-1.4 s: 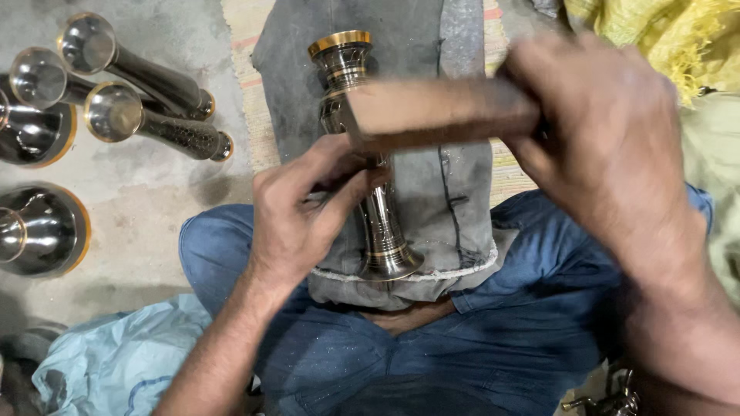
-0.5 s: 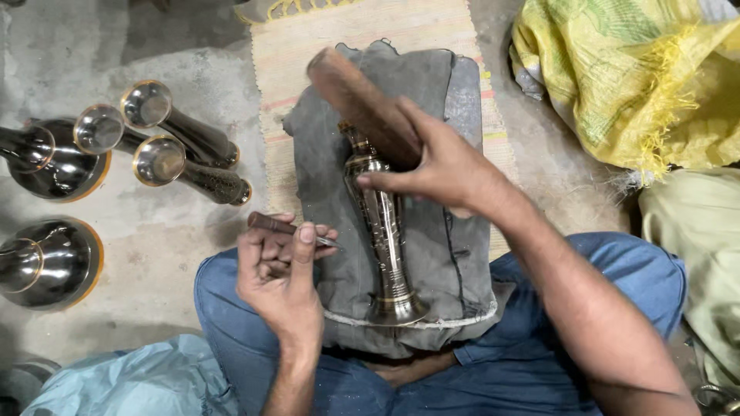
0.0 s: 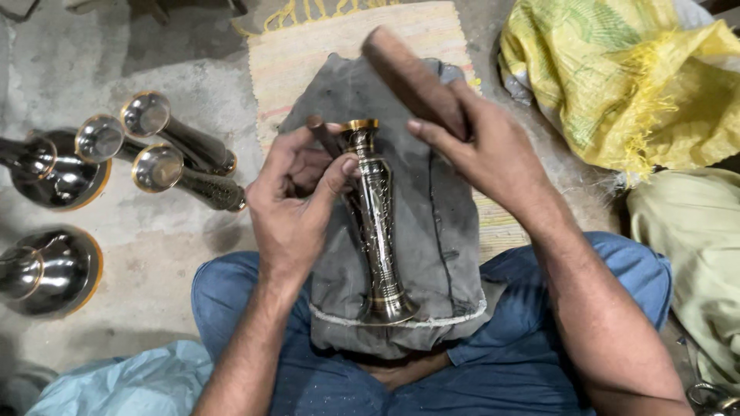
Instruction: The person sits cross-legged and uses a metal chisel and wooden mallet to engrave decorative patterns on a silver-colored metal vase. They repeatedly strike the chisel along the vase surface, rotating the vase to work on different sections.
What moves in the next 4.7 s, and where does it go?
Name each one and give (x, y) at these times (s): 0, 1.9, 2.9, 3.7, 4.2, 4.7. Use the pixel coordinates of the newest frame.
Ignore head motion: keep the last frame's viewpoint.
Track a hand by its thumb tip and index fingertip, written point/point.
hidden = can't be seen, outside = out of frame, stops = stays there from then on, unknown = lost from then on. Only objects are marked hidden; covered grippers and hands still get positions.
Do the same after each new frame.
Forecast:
metal chisel: (333, 148) (323, 167) (393, 148) (355, 151) (329, 170) (355, 148)
wooden block mallet: (422, 92) hidden (523, 101) (432, 77) (352, 99) (365, 81)
left hand: (346, 163)/(324, 127) (341, 167)/(313, 159) (393, 175)/(396, 127) (354, 161)/(346, 124) (343, 172)/(316, 162) (370, 165)/(343, 138)

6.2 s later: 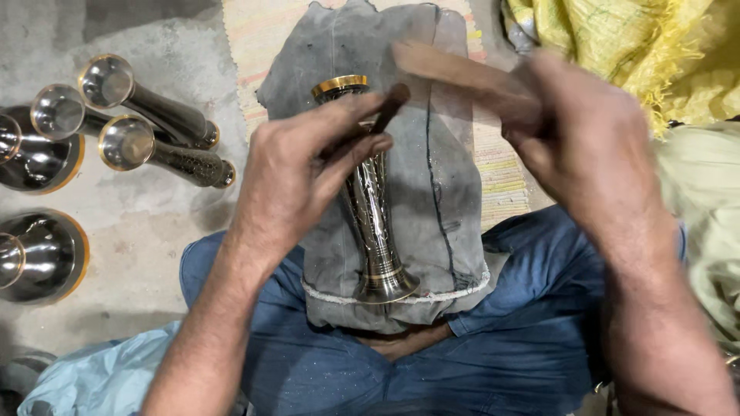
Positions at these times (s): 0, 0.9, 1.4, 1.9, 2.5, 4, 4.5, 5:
metal chisel: (383, 118) (325, 111) (320, 127) (356, 107) (410, 136) (328, 138) (373, 124) (412, 149)
wooden block mallet: (480, 84) (389, 11) (439, 18) (489, 25) (538, 119) (362, 39) (488, 52) (553, 127)
left hand: (382, 149)/(378, 102) (344, 127)/(326, 95) (337, 133)/(308, 111) (366, 125)/(349, 84) (402, 161)/(417, 118) (346, 148)/(314, 123) (380, 151)/(368, 104) (407, 180)/(425, 138)
right hand: (499, 112)/(532, 88) (463, 33)/(497, 11) unknown

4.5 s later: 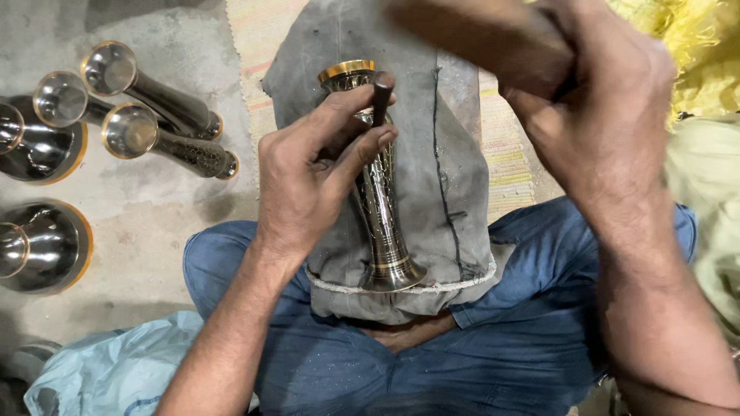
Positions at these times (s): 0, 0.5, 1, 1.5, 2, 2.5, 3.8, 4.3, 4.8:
metal chisel: (379, 111) (418, 137) (435, 174) (317, 110) (354, 132) (407, 120) (385, 116) (343, 129) hidden
wooden block mallet: (497, 37) (562, 116) (538, 197) (458, 326) (432, 305) (484, 71) (469, 85) (406, 46) (408, 120)
left hand: (386, 139)/(374, 91) (413, 168)/(432, 125) (414, 175)/(455, 155) (322, 143)/(321, 133) (364, 163)/(348, 123) (408, 148)/(406, 103) (392, 140)/(381, 96) (364, 144)/(334, 137) (354, 173)/(325, 170)
right hand: (526, 78)/(540, 37) (522, 150)/(555, 132) (527, 175)/(548, 172) (476, 294)/(472, 258) (471, 301)/(454, 249) (476, 108)/(500, 68) (502, 106)/(523, 85) (493, 55)/(499, 14) (509, 84)/(528, 79)

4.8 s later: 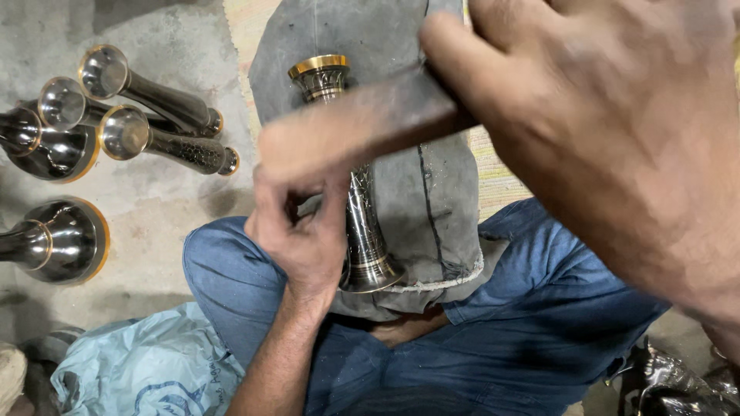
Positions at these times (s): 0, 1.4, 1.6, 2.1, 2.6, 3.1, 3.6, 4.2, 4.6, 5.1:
metal chisel: hidden hidden hidden (338, 137) (345, 128) (373, 115) (401, 141) (365, 124) (335, 132) (336, 125)
wooden block mallet: (376, 119) (358, 136) (392, 100) (421, 81) (427, 60) (479, 76) (494, 124) (468, 89) (427, 30) (398, 35)
left hand: (338, 170)/(309, 168) (336, 171)/(313, 169) (347, 154)/(325, 151) (353, 145)/(326, 131) (361, 144)/(337, 118) (380, 143)/(369, 110) (399, 161)/(414, 119) (371, 151)/(361, 108) (348, 148)/(326, 114) (350, 147)/(325, 114)
right hand: (479, 78)/(497, 73) (446, 78)/(467, 68) (462, 72)/(478, 51) (489, 79)/(492, 51) (488, 85)/(503, 51) (487, 113)/(503, 84) (497, 122)/(526, 114) (497, 96)/(529, 88) (477, 76)/(512, 28) (480, 75)/(503, 33)

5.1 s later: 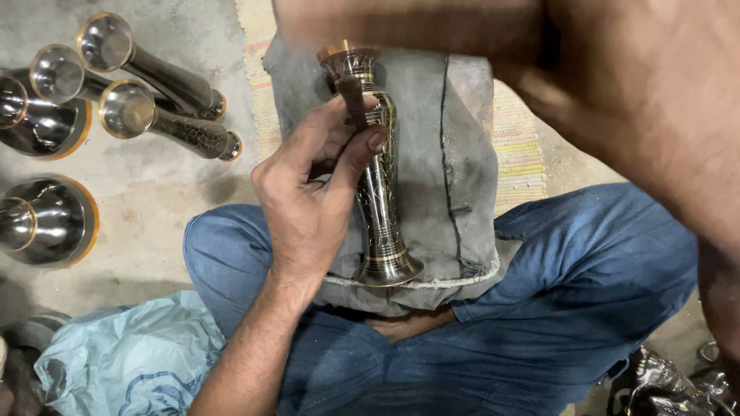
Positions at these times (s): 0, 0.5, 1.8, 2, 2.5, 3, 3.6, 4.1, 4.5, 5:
metal chisel: (358, 113) (346, 145) hidden hidden (380, 111) (418, 152) (379, 122) (335, 139) (326, 158) (347, 116)
wooden block mallet: (428, 23) (399, 78) (378, 99) (407, 80) (511, 51) (524, 149) (538, 37) (416, 70) (325, 95) (376, 59)
left hand: (371, 138)/(348, 102) (362, 150)/(332, 151) (358, 155)/(334, 164) (378, 147)/(352, 134) (386, 140)/(383, 98) (415, 175)/(440, 134) (379, 148)/(380, 104) (351, 150)/(328, 135) (349, 159)/(325, 158) (363, 136)/(330, 101)
right hand: (510, 71)/(539, 28) (466, 52)/(464, 28) (440, 32)/(444, 9) (488, 62)/(492, 17) (531, 97)/(565, 69) (549, 117)/(579, 120) (508, 84)/(550, 53) unknown

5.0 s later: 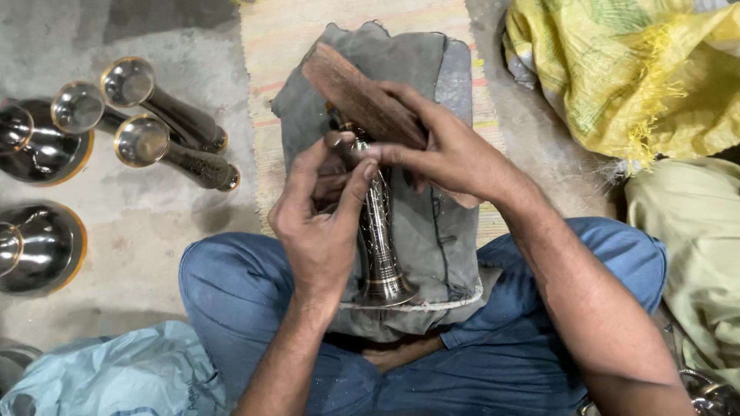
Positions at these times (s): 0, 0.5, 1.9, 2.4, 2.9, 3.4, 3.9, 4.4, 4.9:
metal chisel: (348, 154) (340, 153) (409, 156) (405, 163) (416, 179) (385, 150) (332, 160) (331, 162) (358, 146)
wooden block mallet: (372, 106) (395, 65) (493, 130) (503, 135) (510, 162) (492, 111) (387, 100) (396, 91) (404, 82)
left hand: (362, 172)/(334, 140) (361, 167)/(331, 144) (404, 180)/(408, 141) (398, 189)/(408, 144) (405, 200)/(430, 161) (379, 179)/(379, 136) (348, 174)/(322, 161) (354, 165)/(325, 160) (371, 164)/(345, 131)
right hand: (381, 155)/(392, 85) (489, 64)/(484, 21) (491, 161)/(513, 134) (481, 157)/(506, 131) (498, 148)/(525, 143) (497, 145)/(518, 126) (461, 67)/(465, 53) unknown

